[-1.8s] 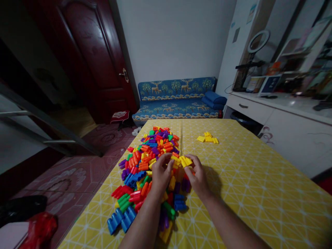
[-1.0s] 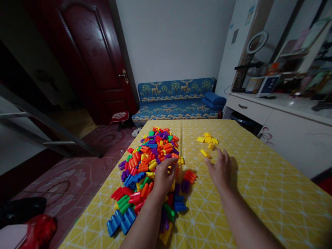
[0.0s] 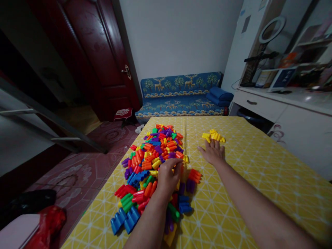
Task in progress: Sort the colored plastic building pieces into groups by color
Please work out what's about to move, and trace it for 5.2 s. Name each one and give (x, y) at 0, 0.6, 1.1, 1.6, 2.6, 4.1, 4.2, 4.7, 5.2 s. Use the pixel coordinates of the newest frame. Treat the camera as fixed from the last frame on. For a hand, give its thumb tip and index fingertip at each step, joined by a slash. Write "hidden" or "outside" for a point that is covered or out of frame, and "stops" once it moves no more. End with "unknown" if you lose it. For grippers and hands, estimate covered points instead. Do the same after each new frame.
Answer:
handful of yellow building pieces: (209, 140) (206, 141) (206, 141) (206, 141) (206, 141) (206, 140) (205, 137) (202, 134) (202, 134)
handful of orange building pieces: (195, 176) (195, 176) (194, 172) (182, 165) hidden (244, 139) stops
left hand: (180, 164)/(184, 163) (176, 162)/(180, 161) (182, 171)/(181, 162) (178, 173)/(181, 159) (177, 166)/(181, 157) (180, 167)/(184, 163) (180, 167)/(184, 163) (184, 164)/(188, 163) (165, 206)/(167, 204)
right hand: (199, 146)/(207, 141) (200, 159)/(200, 162) (191, 174)/(191, 169) (184, 169)/(177, 154) unknown

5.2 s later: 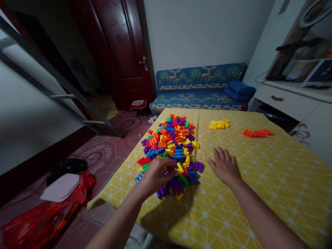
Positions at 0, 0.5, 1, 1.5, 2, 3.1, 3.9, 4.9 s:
blue building piece: (193, 177) (193, 177) (193, 177) (193, 177) (193, 177) (207, 167) (197, 163) (230, 147)
blue building piece: (139, 178) (139, 178) (139, 178) (160, 167) (181, 156) (182, 160) (192, 162) (237, 146)
blue building piece: (148, 182) (148, 182) (148, 182) (165, 173) hidden hidden (200, 178) (201, 185)
heap of multicolored building pieces: (170, 149) (171, 149) (174, 143) (175, 143) (173, 141) stops
left hand: (178, 171)/(180, 170) (187, 201)/(185, 177) (193, 174)/(193, 155) (164, 181)/(162, 165) (182, 159)/(184, 151) (183, 166)/(183, 160) (198, 161)/(194, 148) (195, 164)/(198, 155)
right hand: (209, 157)/(215, 149) (209, 159)/(214, 150) (210, 159)/(214, 150) (210, 159)/(214, 151) (214, 157)/(212, 159) (203, 169)/(199, 163) (198, 162)/(194, 157) (233, 142)/(233, 144)

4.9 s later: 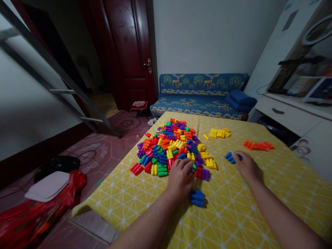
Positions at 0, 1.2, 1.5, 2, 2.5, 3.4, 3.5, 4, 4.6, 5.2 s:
blue building piece: (198, 199) (236, 165) (235, 165) stops
handful of purple building pieces: (203, 174) (203, 175) (198, 172) (189, 162) (193, 164) (193, 166) (190, 168) (193, 169) (270, 158) (270, 166)
left hand: (193, 174)/(197, 164) (198, 178)/(201, 173) (191, 174)/(192, 163) (183, 165)/(183, 157) (185, 161)/(185, 158) (186, 161)/(189, 158) (181, 159)/(188, 156) (187, 165)/(195, 160) (190, 165)/(193, 157) (190, 166)/(193, 158)
right hand: (234, 153)/(234, 155) (230, 162)/(235, 160) (220, 164)/(221, 158) (197, 166)/(197, 156) (196, 167)/(199, 161) (187, 170)/(187, 164) (182, 173)/(186, 163) (190, 176)/(186, 163) (262, 157)/(269, 153) (246, 146)/(246, 144)

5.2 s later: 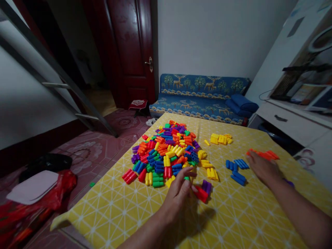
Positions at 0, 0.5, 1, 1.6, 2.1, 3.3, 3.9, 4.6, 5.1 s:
handful of blue building pieces: hidden hidden hidden (203, 189) (197, 184) (202, 188) (207, 189) (197, 189) (193, 191)
green building piece: hidden hidden hidden hidden hidden (172, 173) (192, 181) hidden hidden
left hand: (190, 180)/(193, 169) (190, 179)/(194, 178) (162, 171)/(161, 159) (157, 166)/(162, 160) (182, 173)/(183, 170) (172, 166)/(172, 162) (168, 164)/(171, 163) (192, 184)/(193, 188) (189, 180)/(189, 169)
right hand: (249, 155)/(249, 153) (223, 167)/(227, 161) (185, 181)/(174, 167) (198, 188)/(198, 178) (193, 184)/(192, 174) (193, 185)/(193, 179) (194, 181)/(195, 175) (209, 178)/(206, 169) (182, 195)/(188, 172)

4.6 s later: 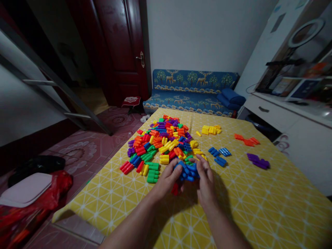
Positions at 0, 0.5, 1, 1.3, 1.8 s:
handful of blue building pieces: (188, 172) (185, 173) (192, 174) (242, 164) (218, 153)
left hand: (183, 166)/(184, 171) (181, 164)/(181, 156) (183, 166)/(189, 160) (184, 167)/(189, 162) (188, 171)/(191, 168)
right hand: (199, 161)/(196, 155) (175, 176)/(180, 158) (186, 172)/(189, 162) (235, 157)/(240, 154) (211, 154)/(221, 147)

